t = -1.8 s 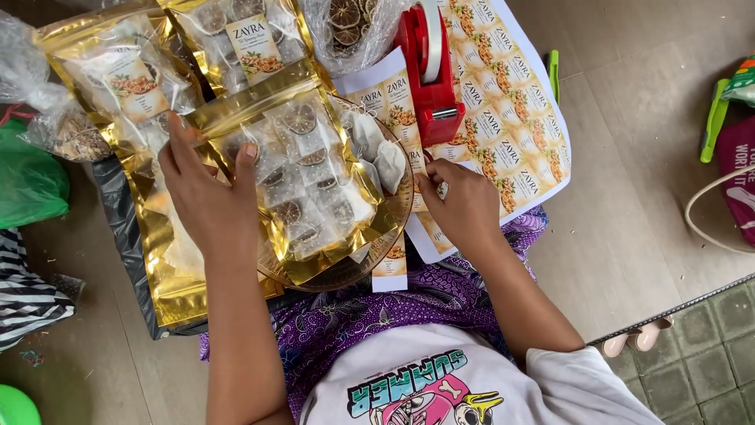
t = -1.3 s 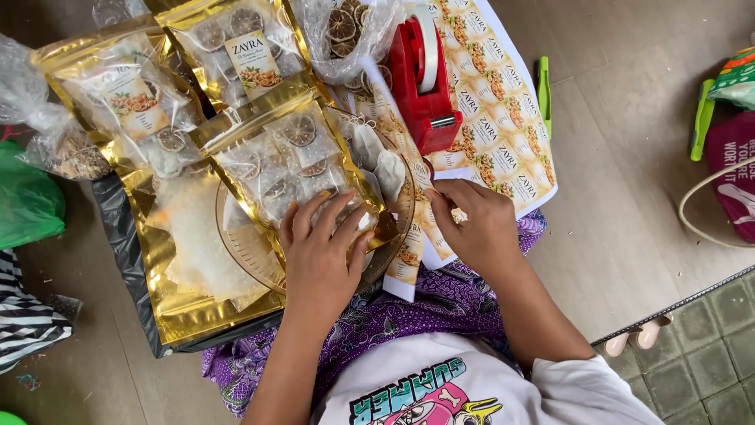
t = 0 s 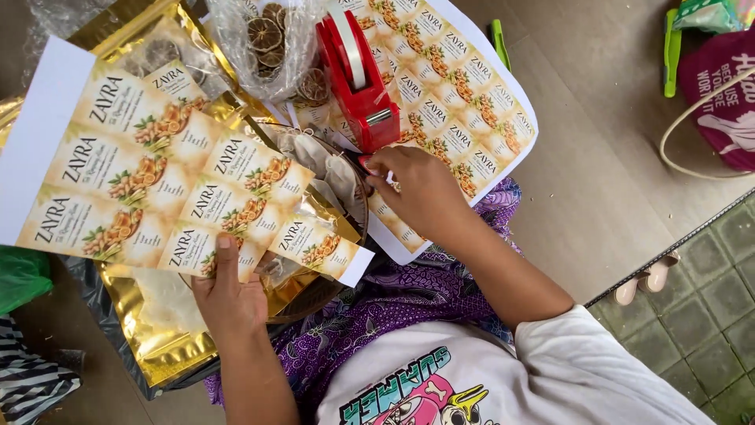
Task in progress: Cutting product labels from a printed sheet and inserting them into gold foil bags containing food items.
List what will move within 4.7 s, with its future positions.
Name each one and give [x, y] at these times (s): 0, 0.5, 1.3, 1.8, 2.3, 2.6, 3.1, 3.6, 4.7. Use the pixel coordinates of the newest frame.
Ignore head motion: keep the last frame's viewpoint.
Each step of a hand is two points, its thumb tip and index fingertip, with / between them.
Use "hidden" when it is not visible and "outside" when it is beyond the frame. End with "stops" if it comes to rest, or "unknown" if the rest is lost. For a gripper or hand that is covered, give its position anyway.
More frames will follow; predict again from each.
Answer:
partly cut label sheet: [171, 171] [173, 176] [126, 193] [132, 188] [101, 207] [85, 226] [141, 303] [134, 265] [137, 248]
black and red scissors: [357, 163] [374, 169] [376, 197] [306, 269] [264, 257] [250, 239] [251, 234] [261, 232] [263, 233]
left hand: [219, 239]/[212, 223] [228, 241]/[220, 226] [213, 238]/[197, 224] [197, 225]/[183, 218] [221, 225]/[184, 226] [237, 229]/[195, 230] [244, 233]/[206, 230] [253, 240]/[258, 241] [248, 237]/[222, 231]
right hand: [374, 181]/[372, 167] [377, 191]/[379, 162] [378, 216]/[371, 175] [310, 308]/[304, 262] [250, 288]/[253, 223] [247, 275]/[242, 215] [253, 273]/[241, 208] [260, 267]/[255, 201] [264, 265]/[256, 207]

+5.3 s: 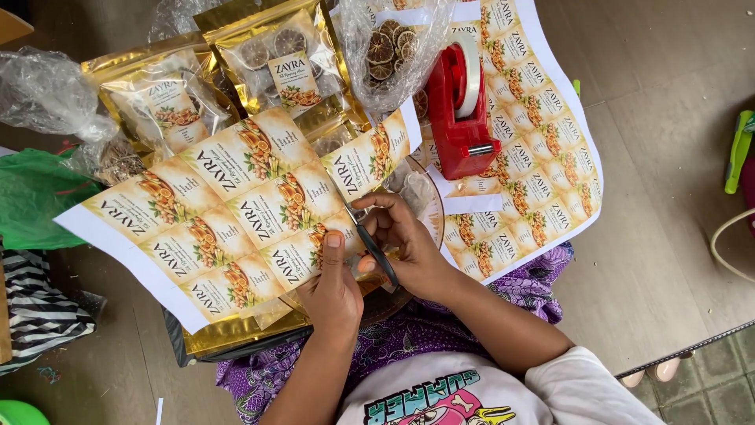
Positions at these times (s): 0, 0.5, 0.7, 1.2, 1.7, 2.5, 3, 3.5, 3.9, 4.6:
partly cut label sheet: [224, 216] [222, 219] [224, 217] [223, 221] [218, 238] [250, 214] [263, 216] [248, 188] [336, 151] [483, 161]
black and red scissors: [363, 233] [365, 228] [365, 227] [367, 224] [367, 223] [366, 220] [359, 214] [407, 204] [477, 163] [515, 150]
left hand: [329, 242]/[310, 230] [338, 235]/[314, 218] [340, 237]/[314, 216] [347, 240]/[324, 220] [353, 248]/[341, 237] [340, 238]/[321, 225] [338, 235]/[319, 224] [343, 251]/[321, 241] [389, 243]/[367, 204] [466, 237]/[455, 174]
right hand: [357, 263]/[360, 204] [359, 259]/[362, 202] [360, 258]/[363, 200] [361, 253]/[366, 199] [362, 252]/[367, 203] [360, 248]/[363, 196] [358, 240]/[356, 191] [395, 228]/[395, 178] [437, 189]/[467, 153] [504, 177]/[529, 142]

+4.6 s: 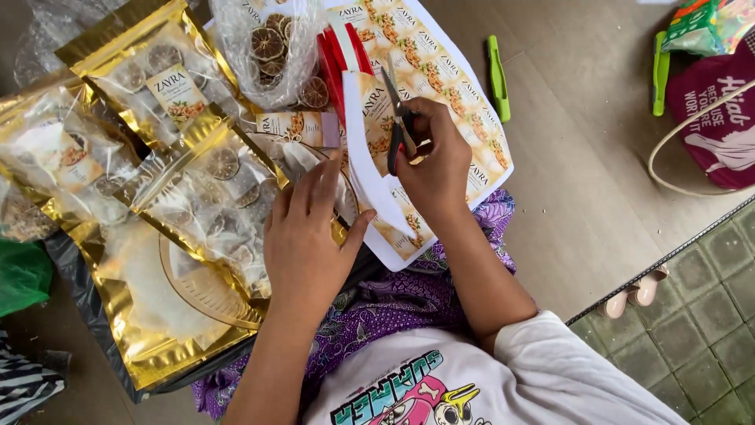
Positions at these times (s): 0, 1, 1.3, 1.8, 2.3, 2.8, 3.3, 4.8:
partly cut label sheet: [372, 136] [316, 96] [319, 103] [349, 92] [341, 80] [339, 72] [347, 72] [332, 101]
black and red scissors: [399, 118] [393, 165] [381, 153] [405, 142] [412, 162] [408, 196] [377, 194] [367, 209]
single cut ZAYRA label: [295, 128] [295, 128] [295, 128] [295, 128] [295, 128] [295, 128] [295, 128] [230, 35]
left hand: [369, 214]/[336, 155] [299, 83]/[286, 69] [308, 100]/[282, 81] [307, 96]/[304, 72] [289, 77]/[273, 65] [280, 77]/[267, 65] [295, 80]/[272, 79] [209, 47]/[203, 42]
right hand: [399, 147]/[406, 107] [364, 168]/[418, 125] [387, 158]/[401, 113] [391, 138]/[421, 101] [390, 194]/[434, 154] [432, 213]/[433, 210] [387, 203]/[393, 210] [391, 173]/[380, 123]

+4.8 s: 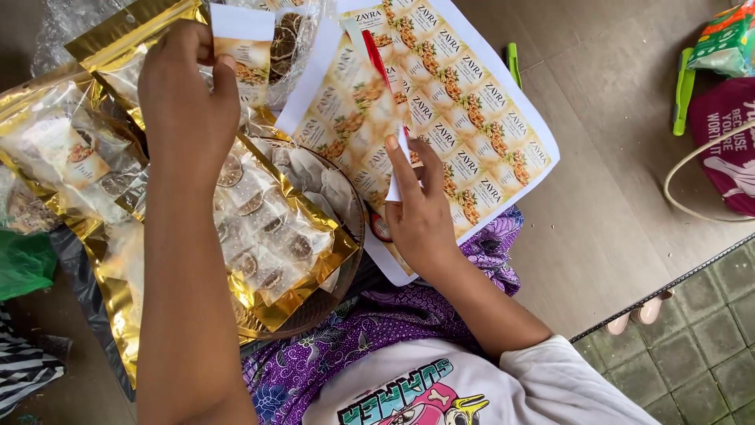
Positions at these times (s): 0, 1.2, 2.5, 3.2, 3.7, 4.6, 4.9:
partly cut label sheet: [344, 118] [303, 122] [294, 116] [315, 130] stops
black and red scissors: [377, 224] [377, 224] [377, 224] [377, 224] [381, 217] [323, 219] [259, 190]
single cut ZAYRA label: [243, 50] [315, 251] [320, 228] [323, 223] [340, 249] [235, 235] [236, 233]
left hand: [222, 61]/[216, 57] [303, 270]/[309, 228] [313, 236]/[304, 185] [311, 224]/[314, 185] [326, 247]/[345, 202] [214, 231]/[174, 182] [210, 228]/[179, 181]
right hand: [400, 192]/[392, 147] [315, 181]/[302, 177] [318, 149]/[320, 143] [399, 173]/[381, 173] [375, 227]/[388, 197] [313, 248]/[313, 180] [245, 223]/[252, 170]

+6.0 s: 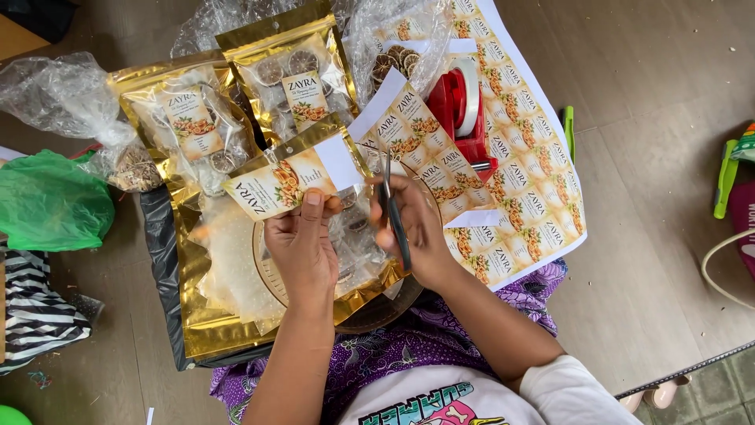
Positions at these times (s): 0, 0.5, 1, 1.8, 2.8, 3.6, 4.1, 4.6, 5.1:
black and red scissors: [390, 210] [375, 251] [375, 253] [386, 248] [382, 246] stops
single cut ZAYRA label: [289, 181] [275, 194] [294, 198] [318, 212] [313, 212] [313, 212] [312, 214] [316, 217] [318, 220]
left hand: [316, 194]/[306, 189] [310, 213]/[296, 206] [322, 216]/[300, 205] [351, 224]/[312, 200] [349, 226]/[302, 202] [350, 225]/[301, 199] [349, 230]/[307, 206] [353, 231]/[312, 203] [356, 231]/[320, 200]
right hand: [372, 233]/[372, 181] [364, 281]/[355, 225] [366, 287]/[352, 228] [385, 290]/[361, 235] [372, 278]/[361, 231] [368, 271]/[361, 230] [367, 269]/[361, 233] [369, 269]/[364, 236] [373, 266]/[365, 232]

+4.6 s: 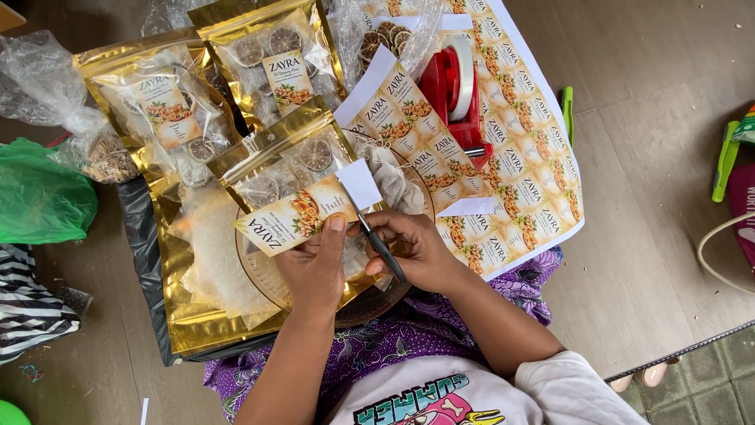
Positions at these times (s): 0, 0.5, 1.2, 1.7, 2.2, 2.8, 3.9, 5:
black and red scissors: [372, 236] [373, 236] [386, 237] [460, 213] [436, 218] [437, 237] [438, 229] [443, 218]
single cut ZAYRA label: [303, 210] [305, 214] [285, 173] [375, 96] [382, 102] [344, 175] [321, 208] [331, 216]
left hand: [343, 225]/[299, 196] [345, 225]/[307, 193] [329, 188]/[318, 179] [370, 111]/[366, 96] [376, 109]/[367, 99] [338, 202]/[336, 213] [335, 217]/[321, 200] [346, 224]/[327, 198]
right hand: [359, 266]/[353, 231] [363, 262]/[355, 226] [382, 278]/[370, 235] [466, 235]/[474, 206] [437, 225]/[443, 211] [442, 221]/[438, 219] [450, 220]/[447, 213] [443, 235]/[443, 200]

